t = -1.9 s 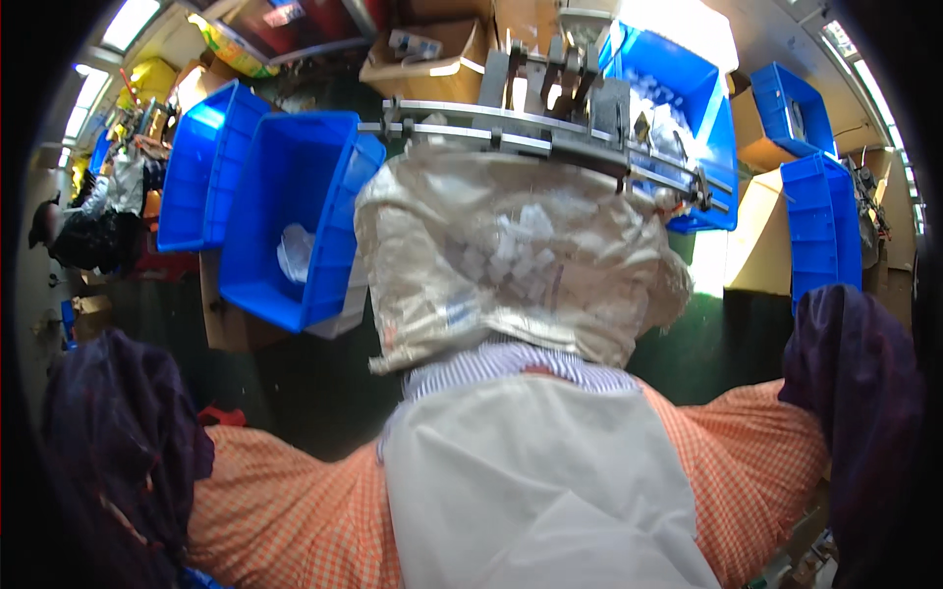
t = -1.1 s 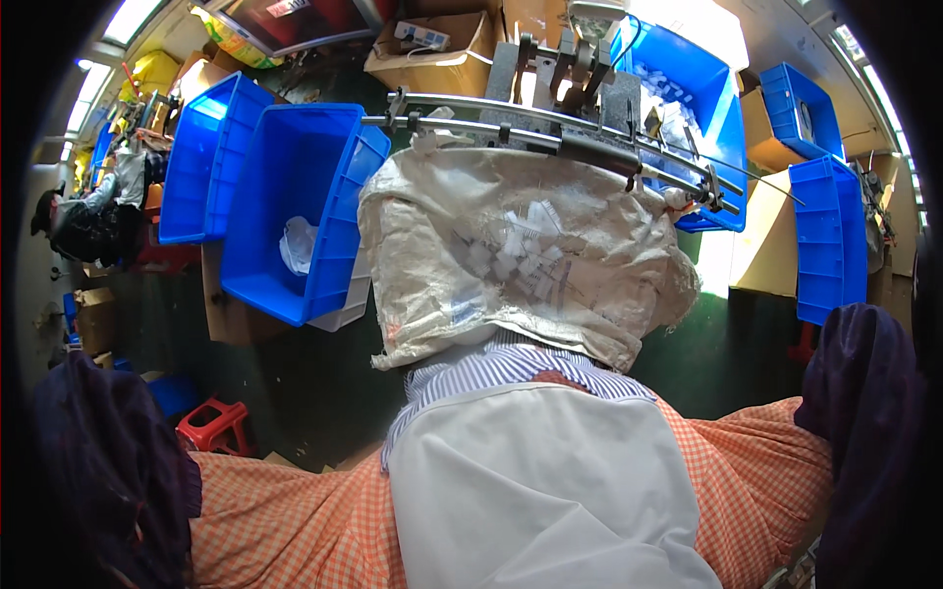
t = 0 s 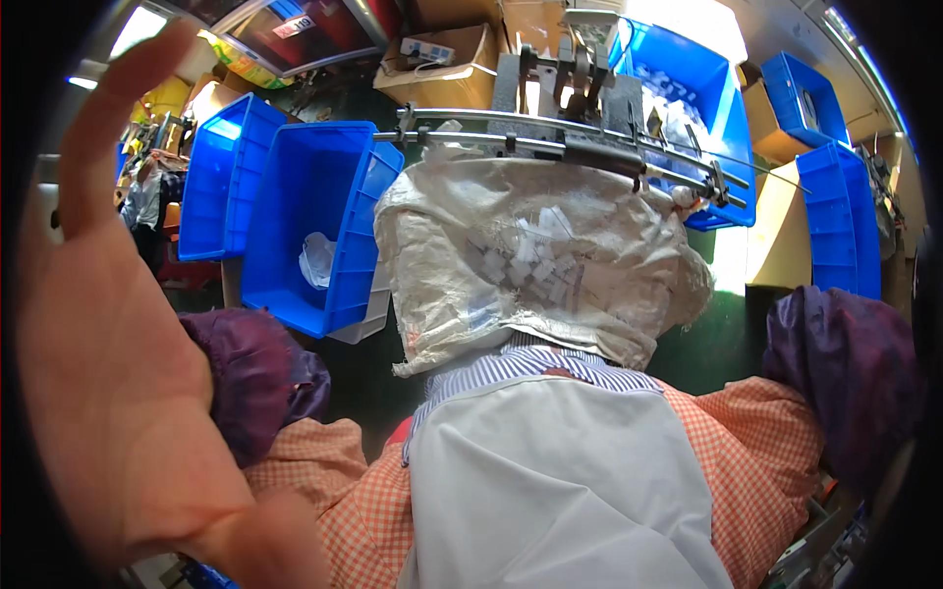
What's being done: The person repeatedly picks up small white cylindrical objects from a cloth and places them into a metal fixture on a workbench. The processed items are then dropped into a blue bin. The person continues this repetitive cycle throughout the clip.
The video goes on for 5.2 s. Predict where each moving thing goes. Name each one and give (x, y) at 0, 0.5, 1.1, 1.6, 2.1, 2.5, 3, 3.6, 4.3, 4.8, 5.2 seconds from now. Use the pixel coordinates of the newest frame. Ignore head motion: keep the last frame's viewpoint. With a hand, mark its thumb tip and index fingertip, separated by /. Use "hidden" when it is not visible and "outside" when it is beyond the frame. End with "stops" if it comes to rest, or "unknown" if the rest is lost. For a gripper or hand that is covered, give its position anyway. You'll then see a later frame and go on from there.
sliding metal fixture carriage: (603, 156) (603, 156) (603, 156) (603, 156) (590, 148) (580, 149) (602, 156) stops
small white cylinder: hidden hidden hidden hidden (550, 216) (538, 213) (571, 201) (593, 171) (619, 99) stops
right hand: (855, 489)/(837, 519) (724, 92)/(710, 74) (622, 107)/(621, 97) (618, 104)/(620, 99) (607, 111)/(616, 106) (604, 111)/(610, 105) (675, 105)/(687, 93) (604, 171)/(601, 175) (618, 107)/(620, 100) stops

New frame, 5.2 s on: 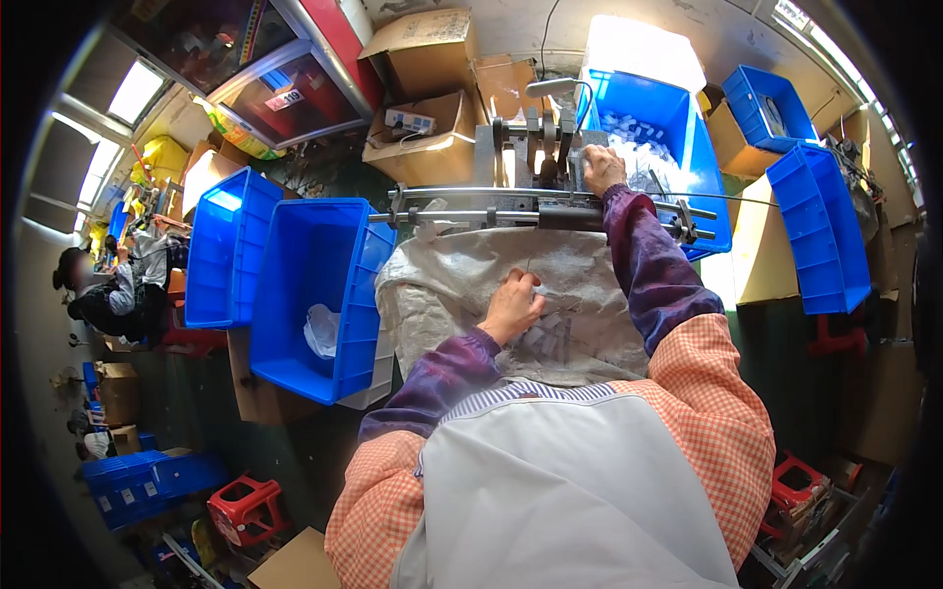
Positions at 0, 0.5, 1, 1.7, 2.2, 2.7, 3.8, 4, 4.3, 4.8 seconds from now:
sliding metal fixture carriage: (573, 214) (573, 214) (561, 213) (576, 215) (577, 212) (577, 212) (548, 214) (575, 217) stops
small white cylinder: (582, 155) (582, 156) (577, 167) (604, 160) hidden hidden hidden hidden hidden hidden
small white cylinder: hidden (538, 291) (528, 281) (544, 265) (573, 221) (580, 154) (568, 165) (600, 162) hidden hidden
small white cylinder: hidden hidden hidden hidden hidden hidden (537, 260) (547, 257) (558, 246) (590, 160)
left hand: (535, 296)/(536, 284) (531, 296)/(535, 284) (535, 283)/(535, 273) (537, 265)/(536, 256) (565, 243)/(559, 224) (535, 297)/(539, 289) (541, 265)/(540, 253) (545, 257)/(541, 247) (554, 251)/(550, 241) (535, 297)/(521, 274)
right hand: (584, 161)/(585, 154) (583, 163)/(584, 154) (577, 169)/(584, 163) (606, 167)/(604, 161) (580, 225)/(571, 214) (581, 161)/(580, 157) (571, 171)/(575, 161) (600, 166)/(601, 155) (641, 151)/(648, 145) (590, 166)/(590, 159)

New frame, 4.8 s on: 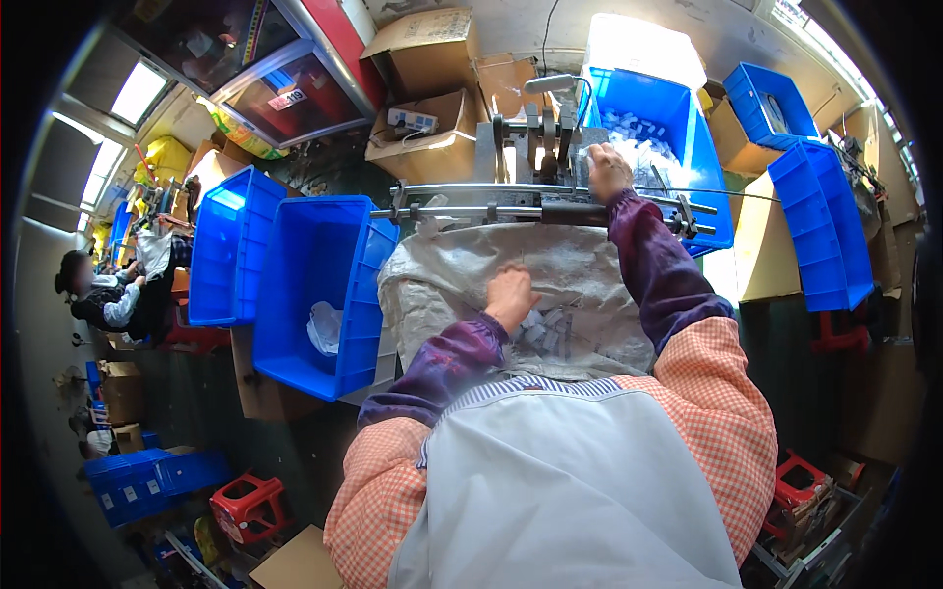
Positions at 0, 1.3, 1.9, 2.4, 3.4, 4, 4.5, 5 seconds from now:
sliding metal fixture carriage: (578, 211) (574, 210) (549, 209) (577, 211) (577, 211) (576, 211) (530, 210) (578, 212)
small white cylinder: hidden hidden (540, 266) (557, 242) (580, 152) (582, 154) (556, 158) hidden
small white cylinder: hidden hidden hidden hidden (518, 293) (518, 274) (527, 266) (533, 258)
left hand: (536, 292)/(522, 270) (529, 278)/(525, 260) (538, 271)/(542, 258) (552, 246)/(557, 233) (514, 293)/(520, 286) (511, 274)/(517, 265) (520, 263)/(526, 253) (527, 258)/(530, 248)
right hand: (590, 161)/(590, 155) (591, 165)/(598, 157) (571, 166)/(575, 157) (635, 147)/(648, 128) (583, 155)/(584, 149) (589, 158)/(596, 152) (559, 164)/(564, 156) (605, 162)/(607, 154)

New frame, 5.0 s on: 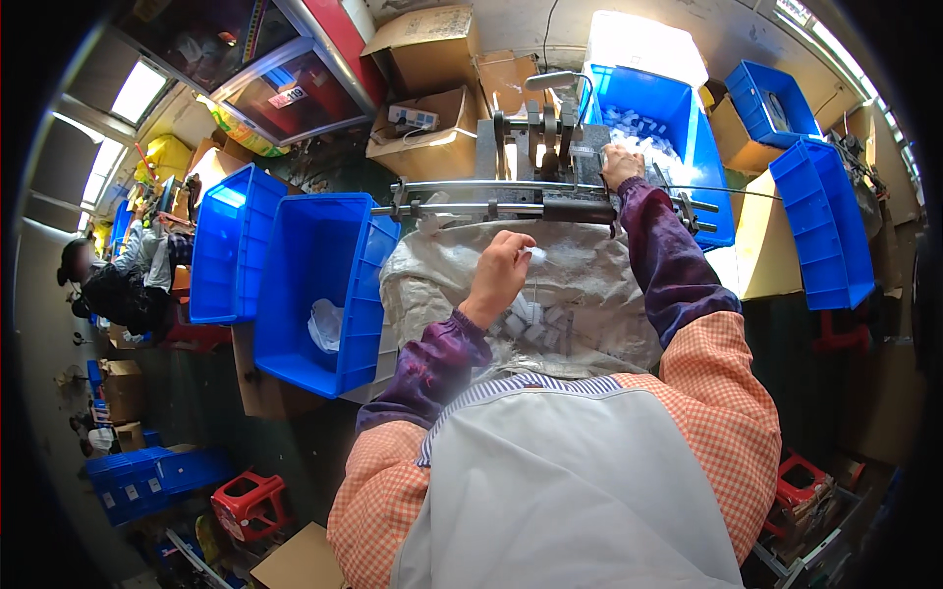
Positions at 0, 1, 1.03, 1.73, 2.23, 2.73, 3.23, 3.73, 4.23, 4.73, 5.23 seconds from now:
sliding metal fixture carriage: (579, 209) (578, 206) (578, 206) (573, 209) (552, 207) (579, 208) (579, 208) (579, 208) (578, 207) (543, 207) (536, 207)
small white cylinder: (535, 255) (580, 149) (581, 149) (580, 153) hidden hidden hidden hidden hidden hidden hidden
small white cylinder: hidden hidden hidden hidden (532, 265) (557, 242) (591, 155) (580, 149) (582, 151) hidden hidden
small white cylinder: hidden hidden hidden hidden hidden hidden hidden (528, 308) (534, 290) (541, 268) (545, 269)
left hand: (529, 255)/(532, 245) (536, 305)/(527, 302) (536, 302)/(528, 301) (530, 272)/(526, 271) (529, 268)/(529, 255) (551, 246)/(548, 237) (532, 291)/(511, 290) (525, 314)/(517, 305) (521, 296)/(519, 289) (537, 272)/(533, 260) (541, 276)/(541, 262)
right hand: (606, 159)/(608, 151) (582, 153)/(584, 150) (582, 153)/(584, 150) (586, 164)/(594, 156) (574, 162)/(578, 155) (636, 150)/(642, 136) (592, 157)/(589, 153) (582, 154)/(583, 149) (591, 161)/(599, 155) (565, 160)/(568, 153) (561, 160)/(566, 152)

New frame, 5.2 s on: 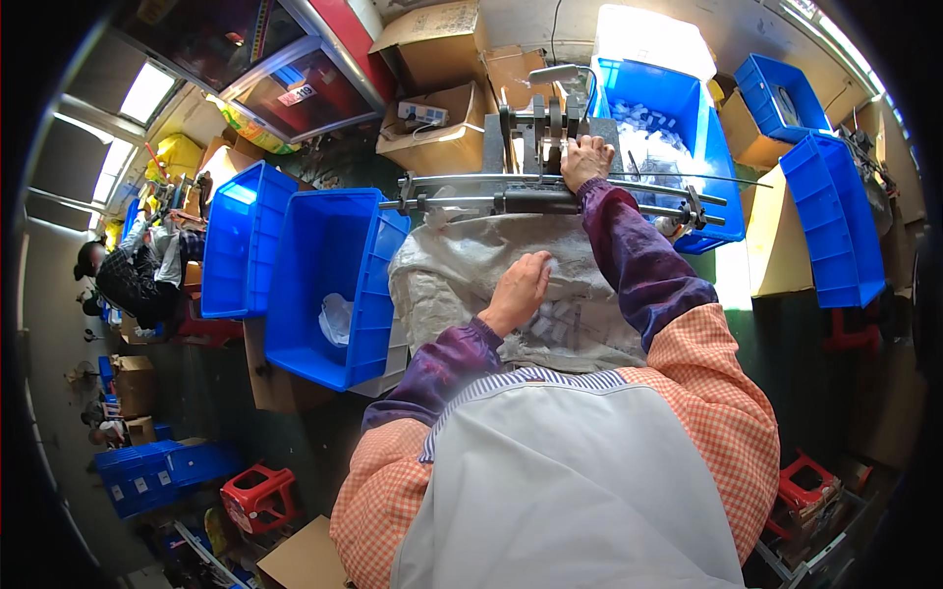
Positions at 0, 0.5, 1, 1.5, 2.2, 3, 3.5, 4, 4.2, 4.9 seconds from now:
sliding metal fixture carriage: (544, 200) (583, 201) stops
small white cylinder: (551, 262) (549, 252) (566, 213) (589, 145) (587, 146) hidden hidden hidden hidden hidden
small white cylinder: hidden hidden hidden hidden hidden (535, 273) (559, 257) (568, 187) (589, 144) (585, 144)
left hand: (547, 269)/(547, 255) (547, 253)/(547, 240) (558, 224)/(547, 212) (530, 320)/(519, 308) (557, 298)/(542, 293) (546, 276)/(544, 272) (580, 289)/(587, 281) (556, 283)/(564, 264) (526, 293)/(532, 279) (522, 277)/(528, 265)
right hand: (568, 154)/(573, 145) (617, 152)/(615, 146) (573, 207)/(563, 192) (594, 149)/(592, 143) (599, 154)/(607, 147) (595, 156)/(599, 148) (621, 164)/(624, 156) (572, 190)/(568, 189) (594, 149)/(591, 141) (589, 146)/(592, 141)

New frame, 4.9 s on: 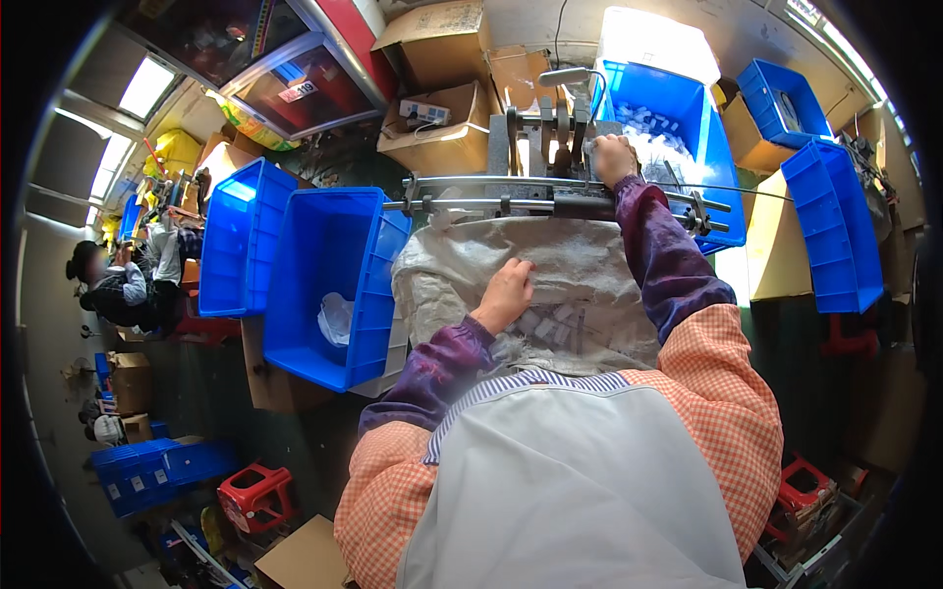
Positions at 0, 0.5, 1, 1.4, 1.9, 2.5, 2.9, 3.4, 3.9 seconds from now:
sliding metal fixture carriage: (588, 205) (587, 205) (555, 204) (587, 205) (590, 206) (590, 206) (590, 206) (587, 204) (552, 205)
small white cylinder: hidden (532, 268) (541, 266) (559, 261) (587, 203) (593, 146) (595, 147) (593, 148) hidden
left hand: (527, 280)/(533, 268) (527, 272)/(532, 260) (538, 271)/(542, 258) (550, 261)/(552, 249) (569, 245)/(561, 227) (526, 327)/(524, 326) (527, 323)/(531, 317) (531, 317)/(549, 296) (545, 285)/(551, 273)
right hand: (595, 149)/(598, 144) (605, 158)/(613, 153) (579, 159)/(583, 149) (627, 155)/(627, 148) (590, 201)/(582, 192) (592, 149)/(594, 145) (589, 148)/(592, 144) (604, 159)/(611, 151) (577, 158)/(580, 150)

